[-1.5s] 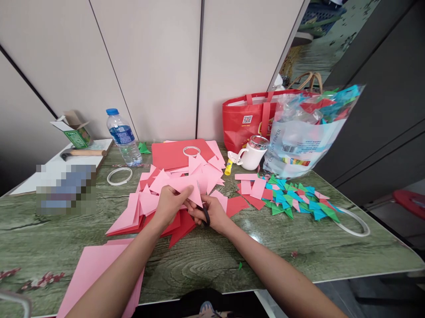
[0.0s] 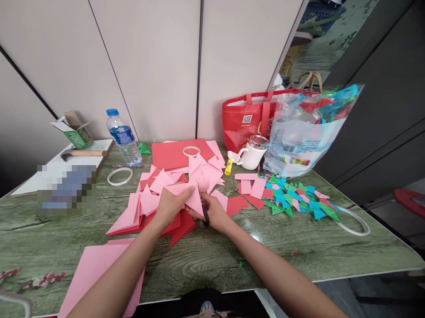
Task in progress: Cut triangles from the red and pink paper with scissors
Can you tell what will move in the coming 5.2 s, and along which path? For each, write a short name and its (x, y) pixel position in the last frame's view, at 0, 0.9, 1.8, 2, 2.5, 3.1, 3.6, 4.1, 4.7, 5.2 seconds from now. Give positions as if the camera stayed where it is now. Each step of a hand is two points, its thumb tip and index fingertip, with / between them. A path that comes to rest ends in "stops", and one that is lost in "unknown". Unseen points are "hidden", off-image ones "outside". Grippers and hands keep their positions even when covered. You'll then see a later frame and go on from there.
black-handled scissors: (204, 211) (211, 195) (222, 183) (221, 183) (230, 181) (210, 191) (206, 197) (223, 187) (204, 199) (205, 200)
creased pink paper sheet: (204, 181) (202, 180) (202, 178) (201, 182) (197, 180) (171, 154) (173, 148) (201, 178) (191, 160) (199, 168)
pink paper triangle: (188, 195) (179, 186) (163, 178) stops
left hand: (194, 189)/(190, 192) (186, 181)/(182, 185) (156, 176)/(143, 168) (159, 177)/(149, 169) (189, 179)/(199, 185) (176, 175)/(170, 172) (179, 181)/(172, 175) (200, 189)/(200, 195) (181, 177)/(181, 187) (188, 184)/(180, 198)
right hand: (187, 218)/(190, 204) (200, 193)/(205, 195) (217, 184)/(219, 177) (213, 184)/(216, 177) (221, 180)/(226, 170) (208, 195)/(207, 189) (193, 199)/(200, 193) (210, 185)/(218, 185) (192, 211)/(191, 196) (194, 207)/(190, 195)

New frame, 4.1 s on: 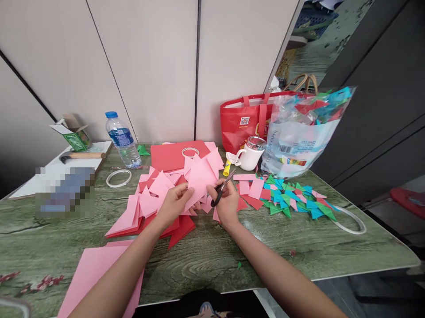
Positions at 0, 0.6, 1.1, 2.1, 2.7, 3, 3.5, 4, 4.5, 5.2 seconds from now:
black-handled scissors: (221, 188) (202, 200) stops
creased pink paper sheet: (199, 179) (190, 161) (197, 170) (197, 170) (198, 170) (198, 170) (198, 171) (200, 175) stops
left hand: (199, 190)/(198, 196) (179, 178)/(179, 189) (187, 185)/(179, 199) (187, 186)/(178, 198) (187, 186)/(177, 198) (187, 187)/(177, 199) (187, 187)/(177, 198) (192, 190)/(183, 198) stops
right hand: (208, 186)/(216, 185) (191, 212)/(190, 197) (192, 208)/(189, 196) (192, 209)/(189, 200) (192, 210)/(190, 201) stops

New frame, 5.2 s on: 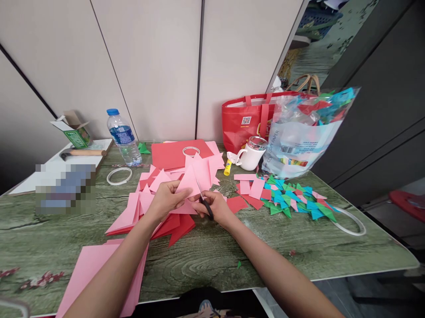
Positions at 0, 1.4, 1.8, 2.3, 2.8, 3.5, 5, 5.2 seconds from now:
pink paper triangle: hidden (187, 202) (187, 202) (188, 202) (179, 196) (180, 199) (190, 208) (189, 208)
left hand: (193, 190)/(186, 195) (192, 186)/(181, 198) (191, 185)/(183, 198) (191, 186)/(186, 198) (183, 179)/(185, 181) (187, 182)/(187, 181) (195, 188)/(190, 199) (193, 186)/(190, 198)
right hand: (192, 208)/(192, 201) (191, 217)/(190, 206) (189, 216)/(190, 208) (189, 213)/(193, 206) (196, 215)/(199, 207) (196, 213)/(192, 183) (193, 220)/(194, 204) (192, 221)/(194, 205)

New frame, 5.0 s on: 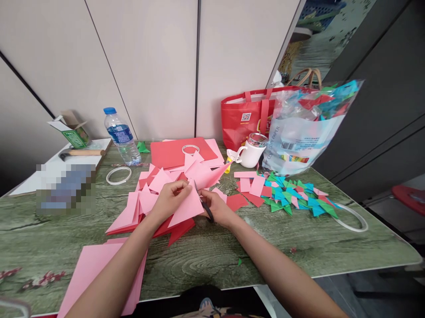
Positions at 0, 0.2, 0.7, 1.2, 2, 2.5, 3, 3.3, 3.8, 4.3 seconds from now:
black-handled scissors: (205, 206) (204, 206) (203, 206) (203, 207) (202, 206) (227, 184) (217, 188) stops
creased pink paper sheet: (207, 176) (206, 176) (204, 176) (203, 175) (203, 176) (201, 186) (201, 186) (201, 185) (203, 180) (199, 187)
pink paper triangle: (189, 207) (188, 207) (187, 207) (187, 207) (186, 210) (165, 191) (160, 182) stops
left hand: (194, 187)/(189, 197) (192, 185)/(189, 197) (191, 185)/(191, 193) (191, 185)/(190, 194) (192, 187)/(189, 199) (169, 178)/(167, 172) (194, 194)/(196, 193) (200, 197)/(203, 198) (192, 182)/(191, 184) (191, 186)/(187, 182)
right hand: (192, 219)/(193, 203) (191, 220)/(193, 204) (189, 220)/(193, 205) (189, 220)/(194, 206) (189, 213)/(194, 206) (218, 180)/(224, 176) (210, 189)/(214, 181) (209, 190)/(216, 181) (212, 184)/(217, 177) (208, 186)/(211, 178)

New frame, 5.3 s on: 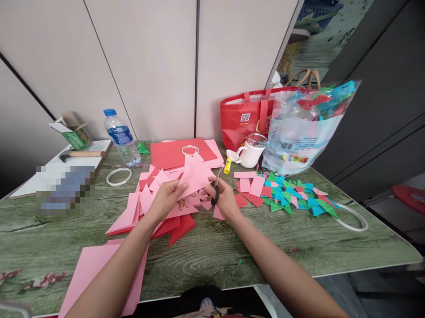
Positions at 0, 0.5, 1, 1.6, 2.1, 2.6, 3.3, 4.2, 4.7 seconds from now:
black-handled scissors: (216, 187) (208, 193) (202, 200) stops
creased pink paper sheet: (197, 176) (184, 171) (191, 174) stops
left hand: (192, 183)/(194, 194) (182, 180)/(182, 187) (187, 184)/(181, 196) stops
right hand: (204, 186)/(208, 180) (198, 197)/(198, 189) (194, 211)/(192, 201) (193, 213)/(192, 201) (192, 212)/(193, 201) (193, 212)/(192, 202) (193, 212)/(192, 201) (192, 210)/(193, 203) (191, 208)/(193, 204)

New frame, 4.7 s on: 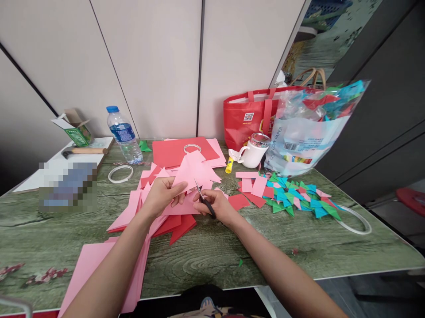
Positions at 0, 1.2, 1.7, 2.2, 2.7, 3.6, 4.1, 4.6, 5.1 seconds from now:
creased pink paper sheet: (193, 173) (195, 177) (195, 177) (195, 177) (195, 183) (194, 184) (194, 184) (189, 183) (188, 184)
right hand: (193, 207)/(194, 203) (193, 210)/(193, 201) (194, 207)/(193, 201) (193, 206)/(195, 203) (191, 214)/(192, 207) (190, 212)/(192, 208) (189, 210)/(194, 208) (195, 214)/(189, 198) (196, 214)/(189, 189)

